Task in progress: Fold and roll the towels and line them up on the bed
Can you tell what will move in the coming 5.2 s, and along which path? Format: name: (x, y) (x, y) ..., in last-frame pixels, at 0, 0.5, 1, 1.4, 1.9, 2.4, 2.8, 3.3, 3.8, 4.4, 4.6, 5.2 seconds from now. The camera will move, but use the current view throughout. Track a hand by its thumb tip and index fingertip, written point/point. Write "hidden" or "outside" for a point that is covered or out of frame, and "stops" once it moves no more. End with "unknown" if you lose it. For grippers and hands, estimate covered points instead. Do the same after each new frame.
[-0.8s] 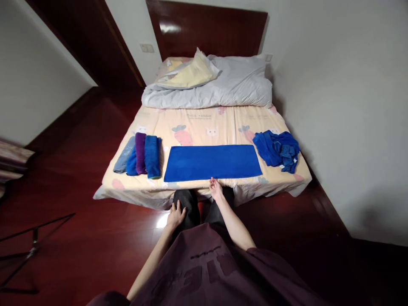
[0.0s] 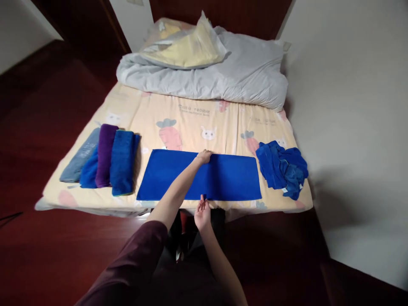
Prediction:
blue towel: (203, 176) (203, 175) (204, 176) (204, 176) (206, 177) (212, 185) (228, 185) (236, 180) (225, 225) (192, 209) (190, 177) (192, 176)
left hand: (210, 158)/(213, 156) (211, 155)/(211, 153) (211, 152)/(211, 150) (210, 152)/(211, 150) (211, 150)/(212, 148) (212, 145)/(214, 143) (208, 132)/(206, 129) (183, 120)/(187, 115) (148, 149)/(151, 129) (135, 153)/(136, 144) (145, 130)/(141, 123) (161, 193)/(163, 185)

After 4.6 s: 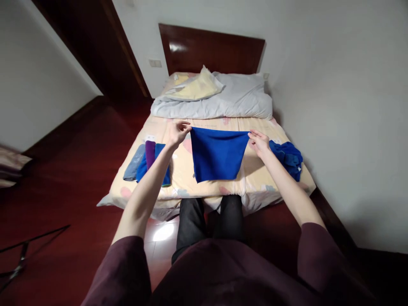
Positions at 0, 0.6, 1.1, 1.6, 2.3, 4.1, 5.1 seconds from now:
blue towel: (219, 153) (215, 164) (215, 168) (215, 171) (215, 174) (213, 176) (214, 171)
left hand: (194, 128)/(190, 126) (194, 178)/(194, 173) (194, 182)/(192, 179) unknown
right hand: (246, 133)/(249, 131) (232, 179)/(236, 176) (232, 182)/(236, 183) (233, 186)/(237, 188) (233, 192)/(237, 192) (228, 155)/(227, 155) (221, 154)/(223, 149)

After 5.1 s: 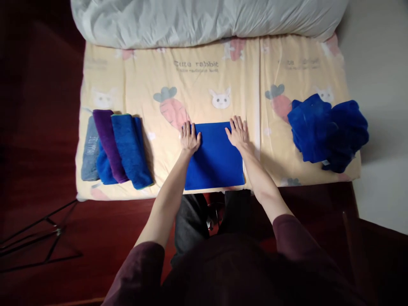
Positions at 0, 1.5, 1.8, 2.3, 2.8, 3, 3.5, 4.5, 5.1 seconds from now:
blue towel: (214, 156) (212, 161) (212, 161) (213, 164) (212, 165) (213, 166) (213, 169) (213, 163) (214, 163)
left hand: (201, 132)/(194, 122) (190, 193)/(186, 183) (190, 190)/(188, 185) (188, 192)/(188, 190) (188, 193)/(187, 191) (187, 192)/(187, 192) (186, 195)/(185, 188) (188, 183)/(186, 180) (185, 184)/(185, 183)
right hand: (225, 128)/(228, 117) (244, 191)/(244, 182) (242, 188)/(241, 182) (243, 186)/(243, 187) (239, 190)/(242, 188) (239, 188)/(241, 191) (241, 192)/(241, 186) (240, 181)/(240, 178) unknown

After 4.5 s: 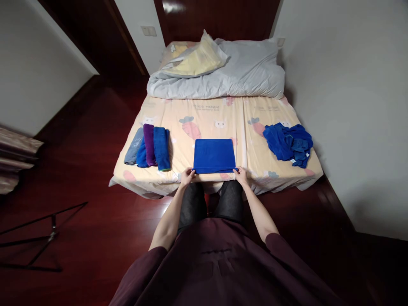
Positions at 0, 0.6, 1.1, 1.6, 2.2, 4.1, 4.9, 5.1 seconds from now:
left hand: (196, 168)/(194, 169) (193, 172)/(193, 172) (193, 171)/(193, 171) (193, 170)/(193, 170) (201, 177)/(204, 168) (194, 170)/(194, 170) stops

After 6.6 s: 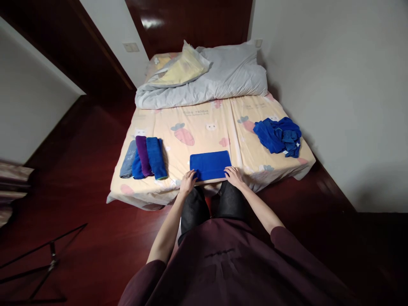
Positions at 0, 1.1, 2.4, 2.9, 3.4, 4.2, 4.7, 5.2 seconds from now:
left hand: (196, 178)/(196, 173) (191, 181)/(197, 175) (191, 178)/(191, 177) (191, 178)/(191, 176) (191, 177)/(191, 173) (202, 180)/(205, 170) (199, 179)/(205, 173) (193, 179)/(195, 173)

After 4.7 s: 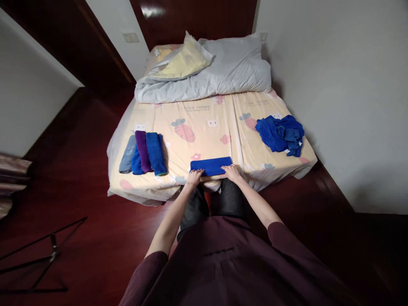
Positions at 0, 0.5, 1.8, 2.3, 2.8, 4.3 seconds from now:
left hand: (199, 176)/(205, 170) (193, 175)/(195, 170) (189, 169)/(188, 170) (188, 169)/(187, 171) (189, 168)/(188, 172) (205, 169)/(201, 161)
right hand: (225, 172)/(220, 168) (229, 170)/(227, 166) (227, 163)/(231, 166) (227, 162)/(234, 167) unknown

